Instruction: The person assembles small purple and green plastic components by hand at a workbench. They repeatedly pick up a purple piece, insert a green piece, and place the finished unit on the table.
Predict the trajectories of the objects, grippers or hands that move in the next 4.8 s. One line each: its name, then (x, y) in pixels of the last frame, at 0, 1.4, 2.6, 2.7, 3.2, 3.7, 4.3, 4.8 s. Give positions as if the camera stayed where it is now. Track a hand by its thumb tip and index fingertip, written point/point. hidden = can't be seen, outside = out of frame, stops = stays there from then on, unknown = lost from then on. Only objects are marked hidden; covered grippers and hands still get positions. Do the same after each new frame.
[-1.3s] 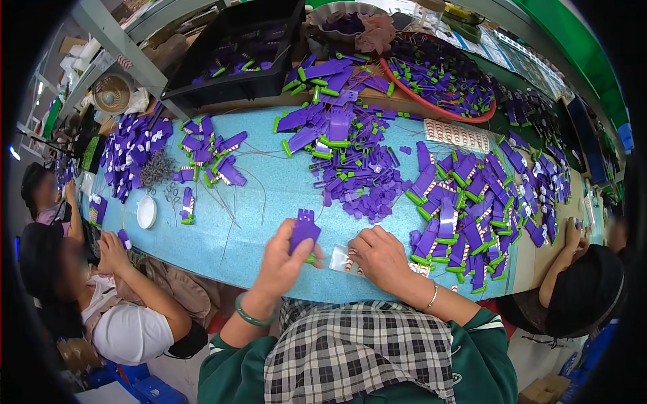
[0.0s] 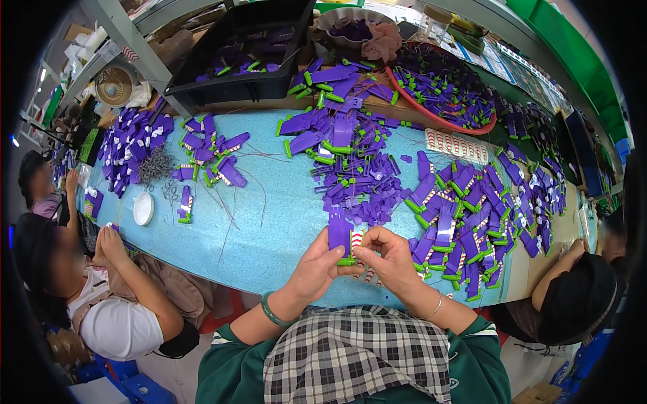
purple toy wing with green tip: (340, 238) (352, 251) (348, 256) (350, 259) (357, 274) (385, 230) (380, 223) (372, 249)
red and white striped sticker: (357, 240) (365, 259) (360, 262) (362, 263) (369, 275) (379, 249) (390, 220) (378, 245)
small purple clip with green end: hidden hidden hidden hidden hidden hidden (337, 194) (344, 240)
left hand: (342, 245)/(349, 223) (362, 266)/(367, 255) (342, 267)/(340, 271) (343, 270)/(343, 273) (344, 276)/(349, 278) (359, 229)/(358, 221) (332, 201)/(334, 195) (343, 247)/(348, 238)
right hand: (355, 250)/(358, 248) (365, 257)/(377, 266) (361, 246)/(355, 245) (360, 244)/(360, 248) (348, 261)/(353, 280) (385, 241)/(384, 228) (383, 238)/(382, 210) (382, 261)/(375, 241)

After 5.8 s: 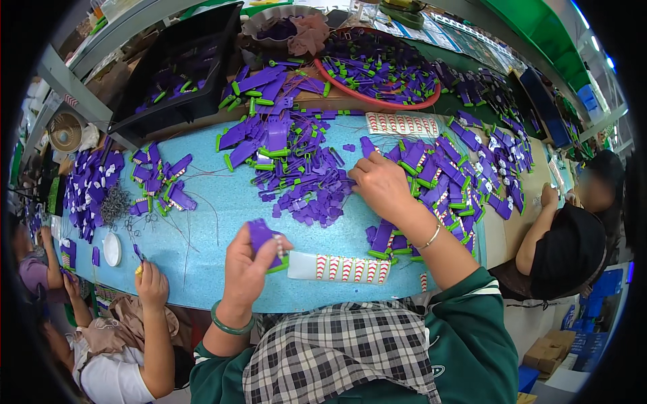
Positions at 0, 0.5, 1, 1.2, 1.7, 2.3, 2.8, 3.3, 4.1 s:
purple toy wing with green tip: (266, 243) (263, 236) (318, 245) (320, 251) (327, 258) hidden hidden hidden hidden
purple toy wing with green tip: (277, 136) (277, 136) (277, 136) (277, 136) (277, 136) (284, 128) (269, 157) (292, 249) (305, 240)
red and white striped sticker: (320, 267) (320, 267) (320, 267) (320, 267) (320, 267) (320, 267) (320, 267) (321, 265) (322, 238)
small flat purple cap: hidden (348, 186) (324, 237) (326, 242) hidden hidden hidden hidden hidden
left hand: (275, 239)/(275, 240) (263, 229)/(271, 223) (323, 249)/(325, 241) (327, 253)/(325, 249) (335, 259)/(331, 263) (292, 144)/(273, 130) (272, 171)/(267, 161) (305, 259)/(308, 252) (310, 249)/(312, 220)
right hand: (356, 186)/(359, 181) (353, 188)/(343, 180) (328, 241)/(332, 235) (328, 245)/(335, 239) (328, 250)/(336, 246) (405, 188)/(411, 177) (325, 267)/(325, 259) (328, 262)/(328, 255) (321, 250)/(326, 247)

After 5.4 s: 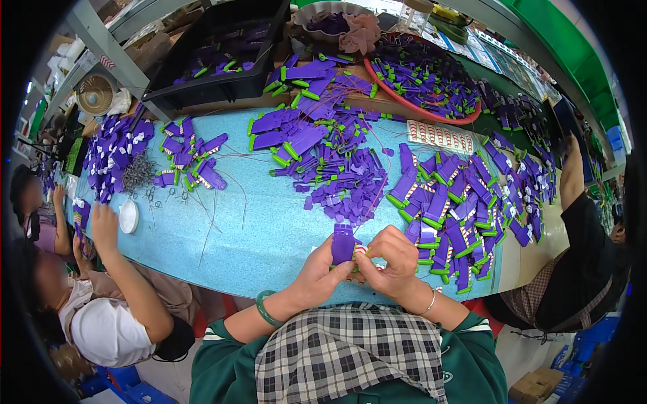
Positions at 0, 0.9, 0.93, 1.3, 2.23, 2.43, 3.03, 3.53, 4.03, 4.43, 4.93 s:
purple toy wing with green tip: (343, 247) (338, 255) (340, 256) (356, 265) (394, 209) (381, 225) (366, 226) (359, 247) (336, 263) (279, 214) (273, 211)
red and white striped sticker: (360, 250) (349, 257) (351, 257) (366, 265) (402, 213) (390, 226) (372, 225) (366, 242) (347, 265) (321, 243) (287, 213)
small purple clip with green end: hidden hidden hidden hidden hidden hidden (329, 209) (334, 239) hidden hidden hidden
left hand: (355, 262)/(359, 248) (333, 254)/(332, 252) (332, 255)/(333, 256) (339, 269)/(344, 275) (345, 203)/(344, 198) (333, 195)/(330, 191) (329, 217)/(328, 201) (333, 245)/(336, 234) (345, 273)/(343, 267) (291, 220)/(290, 218) (271, 205)/(282, 199)
right hand: (357, 252)/(369, 255) (362, 235)/(352, 229) (357, 239)/(350, 236) (346, 243)/(355, 254) (382, 227)/(378, 214) (378, 235)/(372, 218) (367, 241)/(367, 212) (369, 256)/(352, 240) (356, 276)/(348, 257) (361, 211)/(366, 206) (353, 217)/(356, 206)

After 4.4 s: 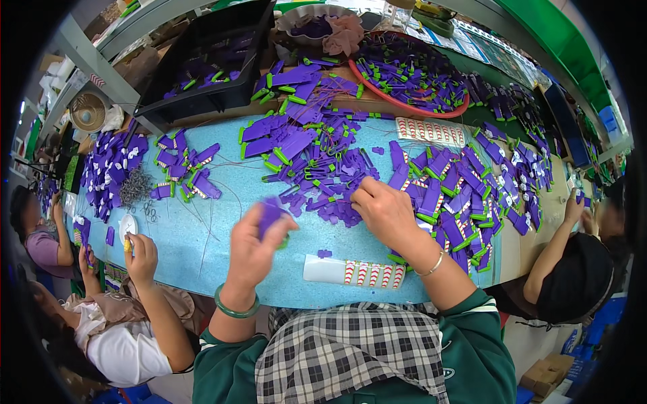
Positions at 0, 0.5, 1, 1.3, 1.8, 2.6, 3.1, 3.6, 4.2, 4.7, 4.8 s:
purple toy wing with green tip: (271, 219) (267, 218) (321, 226) (341, 244) (351, 250) hidden hidden hidden hidden hidden hidden
purple toy wing with green tip: (294, 143) (294, 143) (294, 143) (294, 143) (294, 143) (278, 176) (326, 252) (329, 236) (333, 238) (337, 249) (338, 251)
red and white striped sticker: (315, 246) (280, 218) hidden hidden hidden hidden hidden hidden hidden hidden hidden
red and white striped sticker: (350, 273) (350, 273) (350, 273) (350, 273) (350, 273) (350, 273) (346, 258) (350, 238) (349, 244) (353, 250) (355, 251)
small flat purple cap: hidden (346, 212) (347, 225) (347, 236) hidden hidden hidden hidden hidden hidden hidden
left hand: (285, 224)/(283, 223) (264, 211)/(275, 205) (324, 233)/(328, 227) (349, 249)/(345, 243) (362, 252)/(356, 251) (284, 187)/(287, 184) (339, 261)/(340, 260) (334, 244)/(336, 222) (338, 257)/(344, 225) (351, 261)/(352, 245) (351, 261)/(354, 248)
right hand: (355, 211)/(359, 206) (347, 218)/(350, 207) (347, 226)/(348, 217) (351, 235)/(356, 229) (359, 240)/(363, 238) (348, 268)/(347, 257) (355, 260)/(354, 252) (347, 251)/(352, 245) (348, 251)/(357, 249) (350, 251)/(364, 254) (350, 255)/(363, 250)

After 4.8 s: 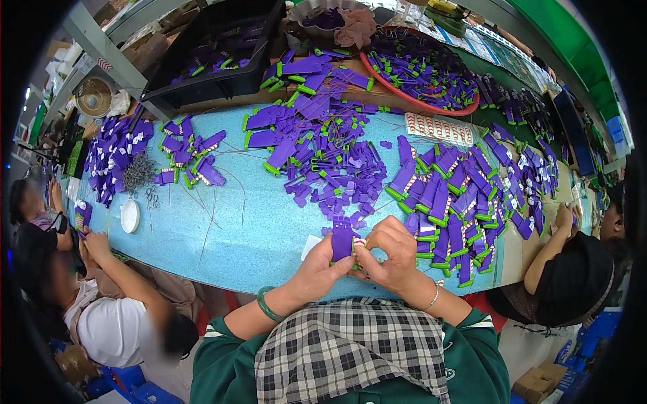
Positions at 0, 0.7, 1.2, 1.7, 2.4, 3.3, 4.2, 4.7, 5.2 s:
purple toy wing with green tip: (342, 243) (359, 265) (345, 250) (350, 263) (350, 273) (370, 224) (361, 233) (357, 239) (338, 257)
red and white striped sticker: (359, 244) (363, 272) (364, 269) (364, 266) (363, 272) (384, 223) (375, 230) hidden hidden
small purple clip with green end: hidden hidden hidden hidden hidden hidden (335, 227) (336, 234) (355, 254)
left hand: (354, 254)/(358, 241) (356, 254)/(357, 259) (339, 266)/(337, 272) (336, 271)/(337, 279) (336, 277)/(335, 284) (322, 182)/(328, 175) (337, 235)/(336, 223) (335, 240)/(336, 229) (353, 265)/(354, 255)
right hand: (353, 249)/(367, 244) (364, 240)/(346, 229) (353, 239)/(355, 245) (344, 247)/(349, 261) (340, 247)/(343, 267) (376, 235)/(370, 213) (375, 242)/(371, 225) (377, 249)/(369, 236) (366, 263)/(361, 249)

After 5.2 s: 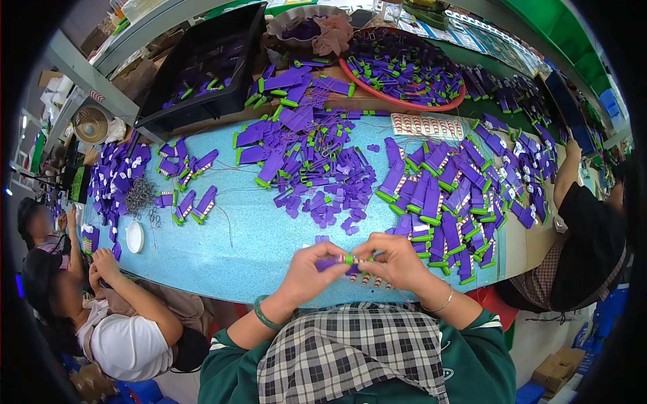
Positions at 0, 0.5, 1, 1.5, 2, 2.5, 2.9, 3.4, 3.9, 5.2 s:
purple toy wing with green tip: (332, 264) (331, 265) (232, 231) (341, 253) (345, 260) hidden hidden hidden hidden hidden
purple toy wing with green tip: (271, 168) (271, 168) (271, 168) (271, 168) (271, 168) (272, 161) (251, 175) (320, 249) (320, 246) (333, 247)
red and white striped sticker: (354, 271) (354, 271) (354, 271) (354, 271) (354, 271) (354, 271) (354, 271) (351, 258) (344, 240) (350, 248)
left hand: (347, 270)/(348, 261) (338, 273)/(332, 268) (234, 222)/(237, 212) (348, 256)/(344, 252) (354, 259)/(358, 263) (275, 172)/(266, 159) (256, 181)/(255, 172) (329, 259)/(333, 251) (337, 252)/(338, 252) (344, 260)/(351, 247)
right hand: (360, 267)/(354, 255) (349, 267)/(355, 260) (355, 226)/(355, 223) (349, 248)/(352, 240) (347, 251)/(354, 249) (426, 197)/(430, 184) (361, 267)/(359, 262) (357, 260)/(357, 255) (347, 249)/(349, 240) (346, 254)/(357, 246)

